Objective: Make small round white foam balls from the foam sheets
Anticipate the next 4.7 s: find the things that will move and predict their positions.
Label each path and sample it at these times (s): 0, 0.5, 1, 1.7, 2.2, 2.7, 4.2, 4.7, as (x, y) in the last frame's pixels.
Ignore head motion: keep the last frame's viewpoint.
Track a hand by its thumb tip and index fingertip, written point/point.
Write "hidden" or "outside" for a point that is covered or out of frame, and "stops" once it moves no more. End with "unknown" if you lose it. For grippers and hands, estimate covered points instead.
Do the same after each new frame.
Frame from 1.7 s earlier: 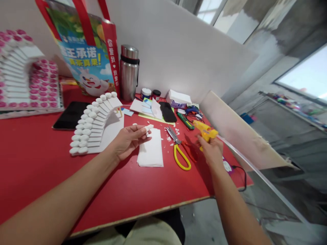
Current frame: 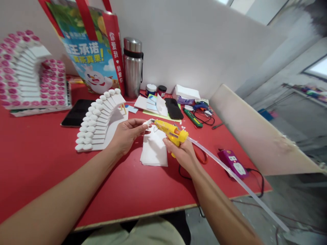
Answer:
yellow hot glue gun: (173, 133) (171, 134) (196, 129) (205, 131) stops
small white foam ball piece: (149, 123) (148, 122) (148, 121) (151, 123) (154, 126) (156, 129) (157, 132) (155, 133)
left hand: (149, 125)/(147, 123) (148, 123)/(146, 124) (147, 122)/(145, 124) (150, 125)/(148, 125) (154, 128)/(151, 127) (156, 130)/(152, 129) (158, 134)/(153, 132) (158, 135)/(152, 133)
right hand: (164, 138)/(166, 146) (163, 140)/(165, 146) (187, 131)/(189, 142) (199, 132)/(200, 137) (194, 145)/(192, 138) (162, 127)/(160, 134) (163, 132)/(158, 136) (163, 132)/(157, 137)

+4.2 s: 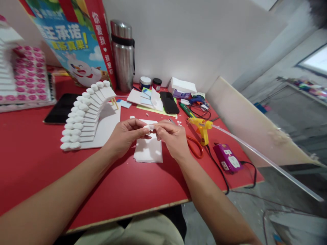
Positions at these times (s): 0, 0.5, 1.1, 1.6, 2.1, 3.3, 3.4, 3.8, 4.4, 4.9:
small white foam ball piece: (150, 127) (148, 128) (147, 129) (144, 129) (143, 131) (146, 130) (147, 130) (148, 129) (151, 130) (152, 133)
left hand: (151, 129)/(146, 128) (151, 131)/(145, 129) (153, 132)/(143, 130) (151, 131)/(140, 131) (149, 132)/(139, 134) (151, 132)/(148, 129) (150, 132)/(150, 130) (150, 131)/(153, 130) (152, 130)/(150, 129) (153, 133)/(152, 132)
right hand: (157, 127)/(151, 132) (156, 127)/(150, 133) (158, 127)/(156, 143) (158, 129)/(142, 132) (154, 133)/(139, 130) (151, 131)/(149, 133) (151, 131)/(150, 133) (152, 131)/(152, 134) (155, 129)/(154, 133) (153, 133)/(154, 134)

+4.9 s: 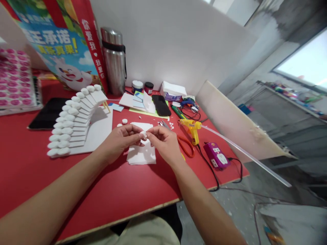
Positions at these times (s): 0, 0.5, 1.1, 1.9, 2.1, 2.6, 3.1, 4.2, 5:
yellow hot glue gun: (192, 127) (192, 127) (199, 123) (167, 137) (167, 137) (168, 136) (168, 135) (172, 136) (193, 126)
small white foam ball piece: (144, 135) (140, 131) (138, 128) (139, 128) stops
left hand: (145, 134)/(144, 134) (143, 132)/(139, 131) (141, 127)/(137, 127) (143, 129)/(139, 127) (143, 129)/(139, 127) (141, 127)/(139, 126) stops
right hand: (145, 134)/(146, 135) (191, 140)/(195, 140) (191, 125)/(191, 129) (162, 143)/(169, 155) (162, 143)/(169, 155) (162, 143)/(168, 154) (161, 143)/(169, 155) (165, 142)/(173, 156) (186, 128)/(191, 134)

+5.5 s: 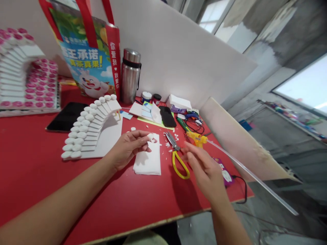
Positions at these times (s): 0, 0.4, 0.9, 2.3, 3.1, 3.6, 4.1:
right hand: (189, 154)/(184, 144) (158, 139)/(151, 133) (158, 141)/(151, 135) (159, 145)/(149, 136) (160, 144)/(151, 136) (159, 145)/(152, 135) (160, 146)/(151, 137)

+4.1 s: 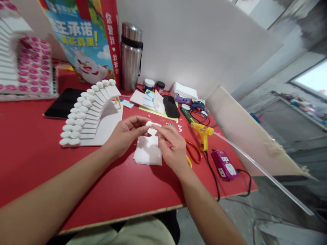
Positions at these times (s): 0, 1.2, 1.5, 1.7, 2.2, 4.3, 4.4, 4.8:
yellow hot glue gun: (203, 132) (203, 132) (203, 132) (203, 132) (203, 132) (203, 132) (204, 132) (212, 132)
small white foam ball piece: (150, 125) (154, 130) (154, 130) (153, 131) (154, 134) (150, 128) stops
left hand: (151, 127)/(150, 123) (155, 133)/(156, 127) (155, 133)/(157, 127) (154, 134)/(159, 130) (157, 135)/(158, 132) (151, 130)/(147, 127) stops
right hand: (161, 135)/(152, 126) (154, 133)/(156, 131) (156, 133)/(155, 130) (156, 134)/(155, 133) (160, 133)/(158, 136) (200, 140)/(205, 139) (197, 136)/(201, 139) (202, 133)/(200, 135)

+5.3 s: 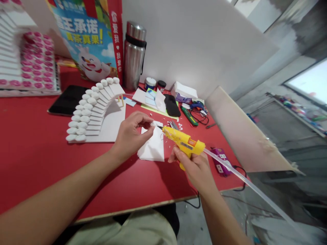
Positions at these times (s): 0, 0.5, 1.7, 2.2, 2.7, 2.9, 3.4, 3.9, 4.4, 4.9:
yellow hot glue gun: (185, 144) (179, 140) (194, 136) (203, 131) stops
small white foam ball piece: (154, 125) (154, 125) (152, 122) (154, 124) (158, 125) (160, 129) stops
left hand: (153, 127)/(153, 124) (153, 127)/(153, 124) (154, 123)/(149, 120) (155, 125)/(151, 122) (158, 128)/(154, 123) (161, 131)/(157, 126) (163, 134)/(159, 129) (161, 133)/(158, 129) (161, 130)/(159, 125) (163, 131)/(160, 130)
right hand: (176, 148)/(171, 159) (172, 144)/(170, 157) (186, 138)/(185, 149) (196, 132)/(198, 136) (201, 151)/(204, 138) (176, 145)/(172, 128) (170, 145)/(162, 126) (168, 142)/(158, 124) (171, 138)/(160, 126) (168, 141)/(158, 126)

